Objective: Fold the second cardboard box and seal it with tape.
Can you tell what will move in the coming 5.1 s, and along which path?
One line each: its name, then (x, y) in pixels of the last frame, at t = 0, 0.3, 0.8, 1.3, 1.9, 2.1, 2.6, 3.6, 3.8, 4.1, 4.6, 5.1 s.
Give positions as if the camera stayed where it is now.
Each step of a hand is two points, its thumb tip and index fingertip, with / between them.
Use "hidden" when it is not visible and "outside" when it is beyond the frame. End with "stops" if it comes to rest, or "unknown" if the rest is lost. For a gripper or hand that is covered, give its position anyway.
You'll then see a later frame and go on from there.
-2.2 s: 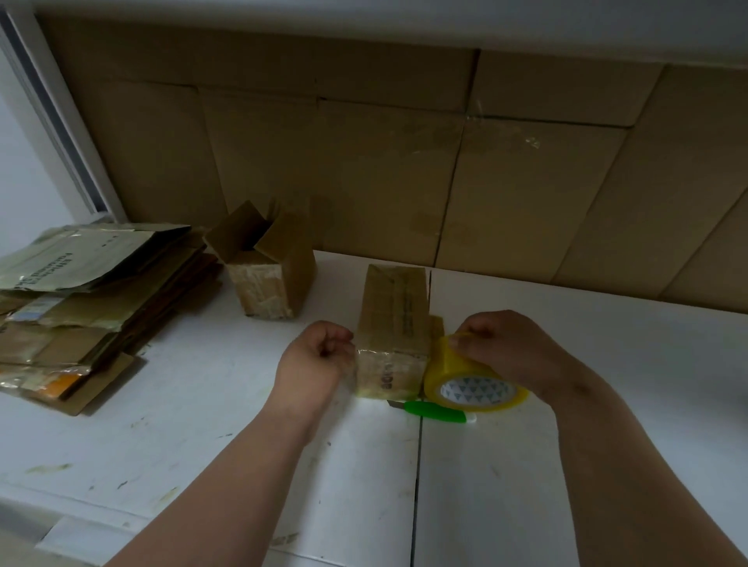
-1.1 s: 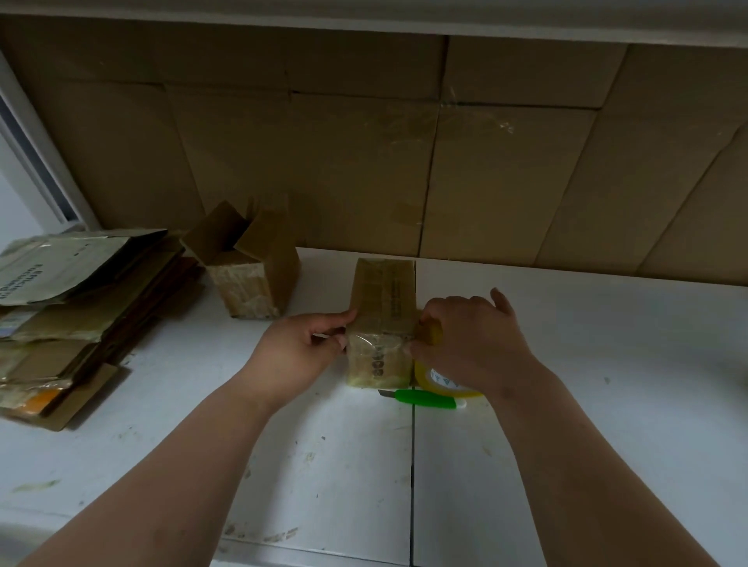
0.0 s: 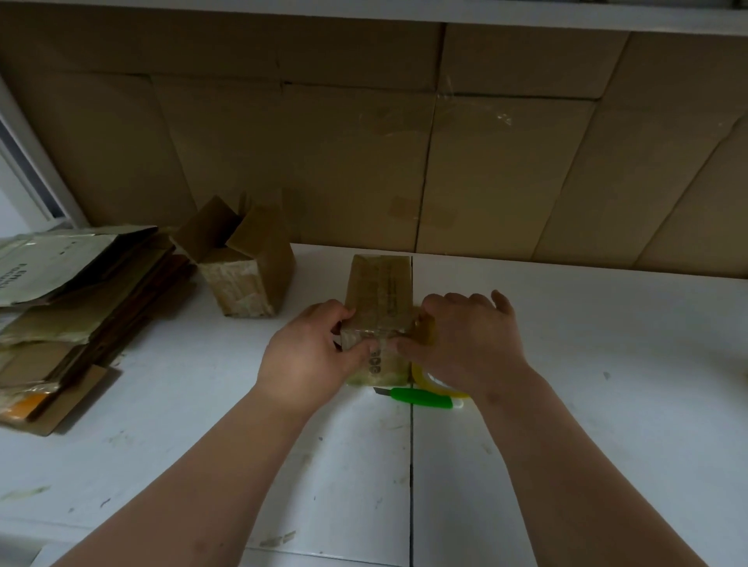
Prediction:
small brown cardboard box with white shipping label: (379, 319) (378, 319) (381, 292) (387, 300) (386, 303) (377, 302) stops
yellow packing tape roll: (443, 369) (448, 369) (389, 374) (379, 379) (374, 404) (373, 405) (375, 404) stops
green utility knife: (421, 397) (421, 397) (421, 397) (421, 397) (421, 397) (421, 397) (421, 397) (328, 449) (295, 439) (305, 361) (410, 332) (397, 334)
left hand: (373, 339)/(352, 318) (370, 337)/(352, 317) (357, 297)/(336, 263) (366, 313)/(346, 279) (357, 304)/(344, 268) (350, 301)/(319, 257) (358, 333)/(353, 344) (338, 426)/(319, 390) (295, 412)/(287, 372) (292, 325)/(277, 309) (334, 328)/(322, 334) (359, 356)/(364, 346)
right hand: (387, 335)/(424, 328) (400, 336)/(420, 323) (356, 348)/(372, 309) (388, 377)/(374, 359) (388, 407)/(368, 380) (387, 402)/(365, 380) (389, 394)/(379, 377) (402, 392)/(389, 401) (413, 392)/(404, 399) (410, 363)/(418, 352) (419, 336)/(406, 314) (396, 327)/(387, 327)

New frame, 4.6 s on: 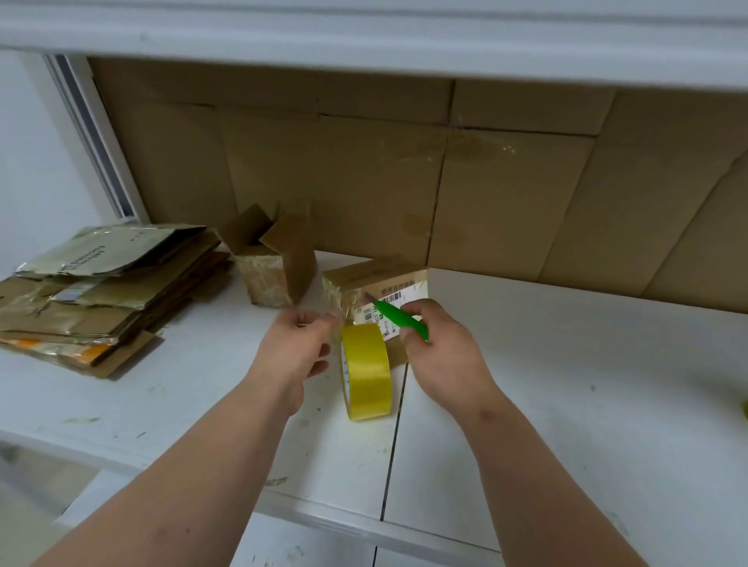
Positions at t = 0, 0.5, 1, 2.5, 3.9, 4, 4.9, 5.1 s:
yellow packing tape roll: (366, 371) (367, 372) (365, 372) (354, 376) (376, 381) stops
green utility knife: (399, 317) (390, 315) (377, 310) (412, 353) hidden hidden hidden hidden
left hand: (337, 311)/(328, 316) (357, 338)/(363, 333) (358, 340)/(365, 328) (364, 328)/(371, 334) (361, 338)/(363, 297) (364, 331)/(367, 294) (360, 329)/(367, 294) (359, 317)/(366, 279)
right hand: (408, 323)/(399, 305) (390, 315)/(384, 316) (377, 310)/(376, 316) (416, 339)/(417, 332) (386, 334)/(384, 326) stops

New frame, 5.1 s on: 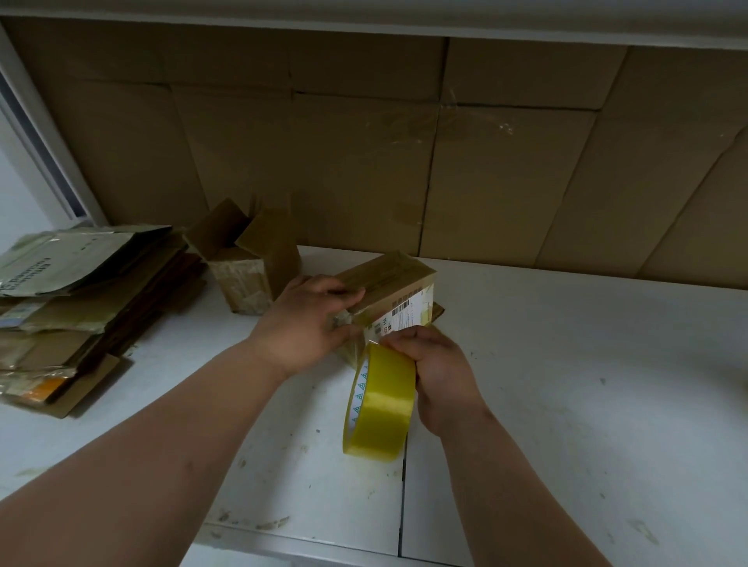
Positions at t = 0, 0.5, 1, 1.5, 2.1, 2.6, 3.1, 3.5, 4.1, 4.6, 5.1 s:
small brown cardboard box with white shipping label: (385, 299) (377, 300) (377, 300) (377, 300) (377, 300) (377, 300) (377, 300) (377, 300) (378, 302) (379, 301) (376, 276)
yellow packing tape roll: (380, 400) (379, 406) (375, 414) (364, 413) (359, 409) (367, 396) (345, 407) (346, 416) stops
left hand: (355, 325)/(360, 281) (372, 341)/(371, 337) (383, 346)/(373, 338) (363, 344)/(351, 327) (361, 338)/(366, 323) (336, 323)/(347, 329) (303, 374)/(306, 375) (294, 331)/(294, 318) (352, 319)/(354, 275) (333, 328)/(334, 293) (319, 264)/(318, 226)
right hand: (384, 343)/(382, 336) (379, 346)/(374, 342) (385, 342)/(373, 350) (376, 325)/(367, 310) (372, 327)/(361, 332) (358, 338)/(391, 309) (307, 411)/(316, 337) (369, 334)/(365, 336) (403, 300)/(420, 286) (404, 286)/(420, 279) (420, 273)/(425, 247)

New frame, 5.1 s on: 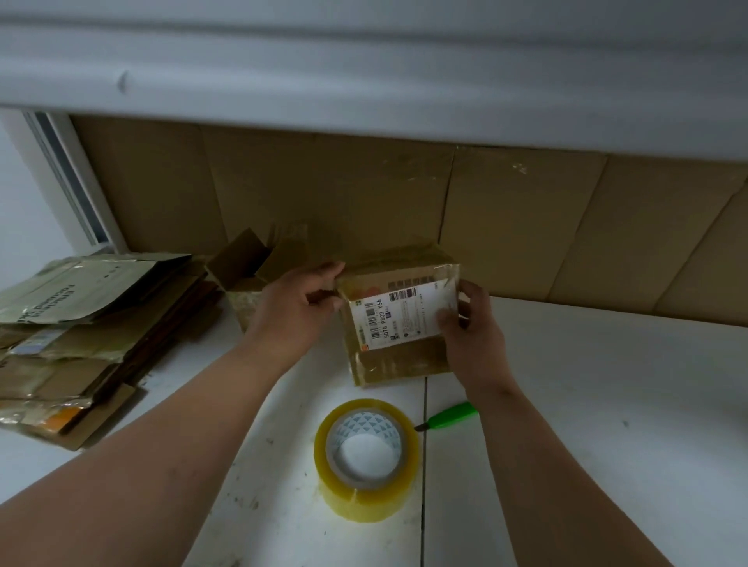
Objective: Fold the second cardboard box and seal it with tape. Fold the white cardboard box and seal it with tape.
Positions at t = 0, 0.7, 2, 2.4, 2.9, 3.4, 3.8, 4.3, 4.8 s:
small brown cardboard box with white shipping label: (397, 313) (378, 332) (331, 297) (314, 283) (304, 275) (280, 274) stops
small brown cardboard box with open flaps: (259, 274) (259, 274) (257, 287) (256, 273) (240, 267) (218, 267) stops
white cardboard box: (75, 288) (75, 288) (75, 288) (75, 288) (75, 288) (75, 288) (75, 289) (68, 256) (139, 334)
left hand: (340, 299)/(340, 261) (313, 322)/(316, 314) (268, 316)/(222, 298) (268, 305)/(252, 270) (255, 309)/(245, 278) (107, 316)/(113, 293) (54, 328)/(68, 287) outside/(0, 246) outside
right hand: (439, 309)/(445, 284) (460, 310)/(434, 304) (340, 312)/(366, 294) (330, 304)/(346, 282) (317, 315)/(351, 299) (214, 334)/(229, 312) (156, 332)/(166, 313) (138, 358)/(153, 339) (218, 329)/(245, 306)

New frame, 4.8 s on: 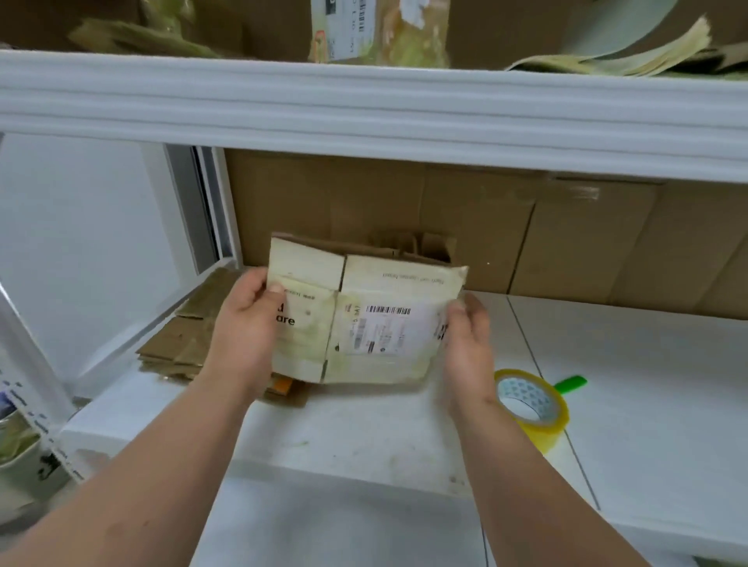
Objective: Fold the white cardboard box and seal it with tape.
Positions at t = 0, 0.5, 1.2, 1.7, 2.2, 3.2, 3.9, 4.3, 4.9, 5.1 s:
yellow packing tape roll: (528, 407) (528, 407) (528, 407) (528, 407) (528, 407) (528, 407) (528, 407) (522, 404) (510, 332) (479, 315)
white cardboard box: (362, 313) (458, 421) (431, 379) (403, 397) (407, 395) (405, 391) (404, 395) stops
left hand: (275, 284)/(291, 275) (368, 347)/(376, 344) (381, 328)/(375, 310) (374, 365)/(361, 337) (372, 352)/(351, 316) (367, 355)/(377, 343) (377, 355)/(366, 343) (374, 354)/(362, 344) (370, 344)/(376, 343) (375, 346)/(375, 347)
right hand: (453, 302)/(455, 289) (579, 373)/(542, 357) (511, 342)/(492, 309) (467, 376)/(445, 354) (456, 363)/(465, 342) (448, 362)/(448, 359) (464, 367)/(456, 347) (494, 430)/(502, 400) (512, 345)/(508, 334) (477, 339)/(471, 321)

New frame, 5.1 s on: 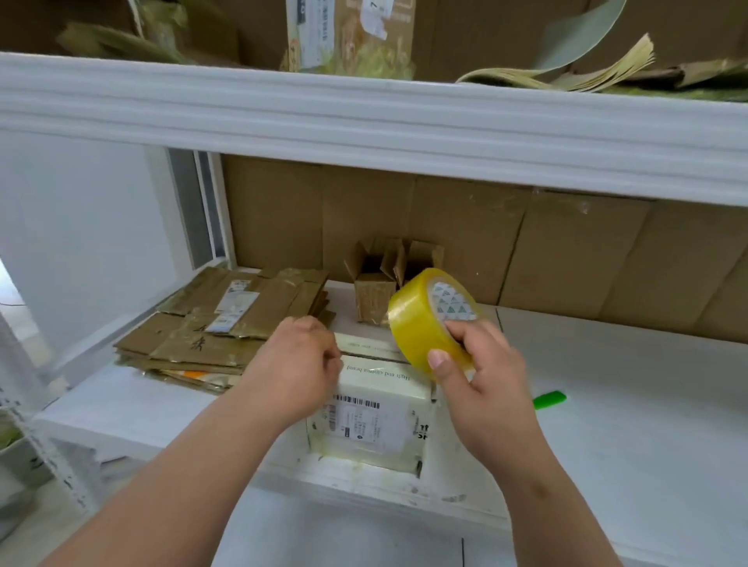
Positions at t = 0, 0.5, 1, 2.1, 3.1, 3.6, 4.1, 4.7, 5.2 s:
yellow packing tape roll: (436, 323) (387, 330) (352, 330) (398, 339) (454, 355) (455, 356) (453, 348) (469, 358) (465, 359)
white cardboard box: (370, 404) (365, 409) (365, 409) (365, 409) (372, 403) (375, 401) (373, 404) (385, 398) (383, 394)
left hand: (340, 350)/(342, 351) (322, 327)/(330, 331) (300, 321)/(302, 340) (286, 316)/(299, 331) (290, 321)/(304, 330) (296, 309)/(307, 328) (293, 315)/(306, 331) (312, 303)/(325, 315) (324, 311)/(330, 326)
right hand: (431, 347)/(427, 328) (365, 359)/(359, 342) (331, 352)/(335, 332) (376, 344)/(408, 338) (444, 321)/(451, 328) (443, 343)/(445, 333) (446, 318)/(450, 335) (455, 332)/(465, 338) (452, 343)/(458, 346)

